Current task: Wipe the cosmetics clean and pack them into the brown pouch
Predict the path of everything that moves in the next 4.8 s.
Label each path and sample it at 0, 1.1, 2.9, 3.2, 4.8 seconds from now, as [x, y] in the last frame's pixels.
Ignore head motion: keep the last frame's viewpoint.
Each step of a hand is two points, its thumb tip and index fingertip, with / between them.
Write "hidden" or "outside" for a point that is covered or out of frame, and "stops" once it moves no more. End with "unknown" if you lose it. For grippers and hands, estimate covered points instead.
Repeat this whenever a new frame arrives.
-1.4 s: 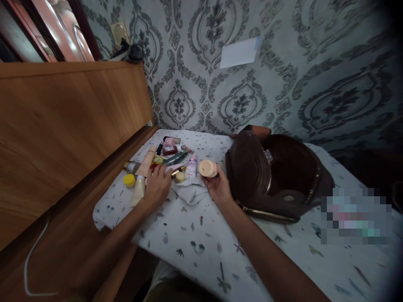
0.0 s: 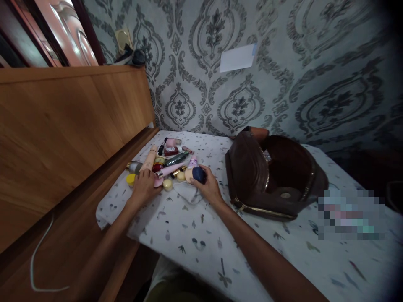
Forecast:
peach bottle with navy cap: [196, 174] [193, 176] [198, 173] [197, 174] [204, 185]
round pink compact: [157, 180] [163, 182] [164, 165] [169, 170] [213, 167]
white wipe: [187, 192] [187, 192] [187, 192] [187, 192] [186, 173]
left hand: [160, 185]/[154, 176] [158, 181]/[163, 177] [173, 169]/[167, 157] [178, 175]/[172, 163] [178, 172]/[179, 177]
right hand: [191, 178]/[197, 166] [189, 182]/[193, 164] [192, 180]/[197, 164] [190, 180]/[196, 165] [210, 171]/[213, 163]

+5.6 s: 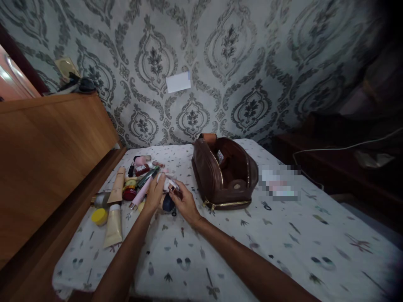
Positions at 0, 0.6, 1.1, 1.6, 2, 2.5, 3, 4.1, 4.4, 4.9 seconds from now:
round pink compact: [171, 185] [168, 186] [167, 188] [167, 188] [175, 192] [178, 187] [170, 200] [171, 202] [172, 195] [170, 201]
white wipe: [162, 180] [158, 183] [154, 185] [152, 188] [162, 191] [170, 195] [163, 198] [164, 201] [163, 201] [156, 197]
left hand: [164, 173]/[168, 175] [158, 172]/[161, 179] [152, 175]/[155, 186] [155, 178]/[154, 182] [168, 183]/[164, 185] [174, 192]/[174, 176] [164, 184]/[164, 194] [159, 184]/[163, 195] [158, 187]/[166, 188] [154, 185]/[163, 190]
right hand: [170, 192]/[168, 180] [166, 191]/[171, 175] [167, 195]/[171, 175] [165, 196]/[174, 174] [175, 194]/[180, 176] [179, 196]/[178, 175] [169, 205]/[168, 185] [169, 203]/[170, 200] [175, 195]/[175, 192] [168, 201]/[167, 196]

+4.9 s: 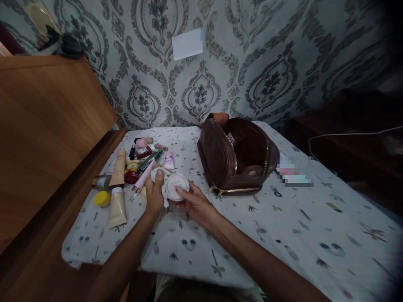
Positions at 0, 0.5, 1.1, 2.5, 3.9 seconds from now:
round pink compact: [177, 187] [175, 186] [179, 180] [179, 181] [183, 178]
white wipe: [161, 182] [167, 181] [170, 179] [169, 181] [174, 178]
left hand: [159, 169]/[168, 175] [172, 176]/[175, 171] [184, 189]/[177, 169] [182, 187]/[177, 169] [184, 187]/[179, 163]
right hand: [175, 187]/[173, 181] [181, 181]/[174, 188] [179, 185]/[177, 182] [183, 181]/[177, 183] [191, 175]/[181, 175]

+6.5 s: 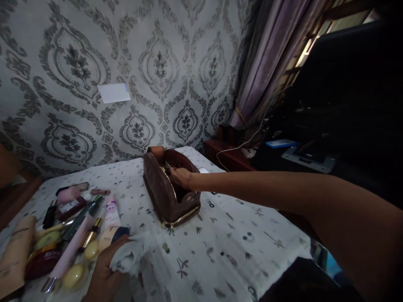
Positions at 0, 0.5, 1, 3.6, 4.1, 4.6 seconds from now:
white wipe: [129, 256] [132, 257] [135, 257] hidden [141, 253] [152, 262]
left hand: [133, 256]/[136, 246] [141, 260]/[145, 250] [139, 261]/[144, 249] unknown

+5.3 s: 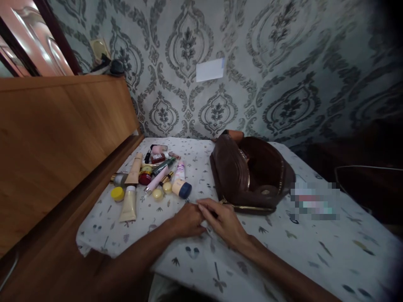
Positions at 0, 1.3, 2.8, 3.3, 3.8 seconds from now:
peach bottle with navy cap: [181, 188] [193, 189] [184, 189] [186, 182] [186, 188]
white wipe: hidden [188, 183] hidden [175, 179] [179, 178]
left hand: [204, 227]/[209, 220] [192, 188]/[187, 177] unknown
right hand: [201, 206]/[193, 203] [188, 194]/[192, 175] [194, 188]/[184, 185] [195, 189]/[192, 179] [181, 197]/[190, 175]

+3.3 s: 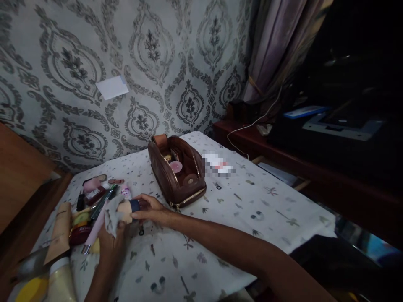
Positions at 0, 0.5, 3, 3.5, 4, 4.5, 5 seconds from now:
white wipe: [113, 215] [114, 213] [111, 211] [108, 211] [108, 214] [117, 220] [119, 221]
left hand: [121, 217]/[121, 213] [113, 214]/[124, 214] [118, 207]/[129, 206] [105, 211]/[124, 211] [110, 208]/[125, 211] [115, 208]/[124, 212] [123, 211]/[128, 208]
right hand: [130, 218]/[131, 204] [122, 235]/[126, 202] [125, 227]/[124, 201] [123, 230]/[122, 207] [126, 226]/[122, 209] [126, 220]/[129, 201] [128, 220]/[132, 198]

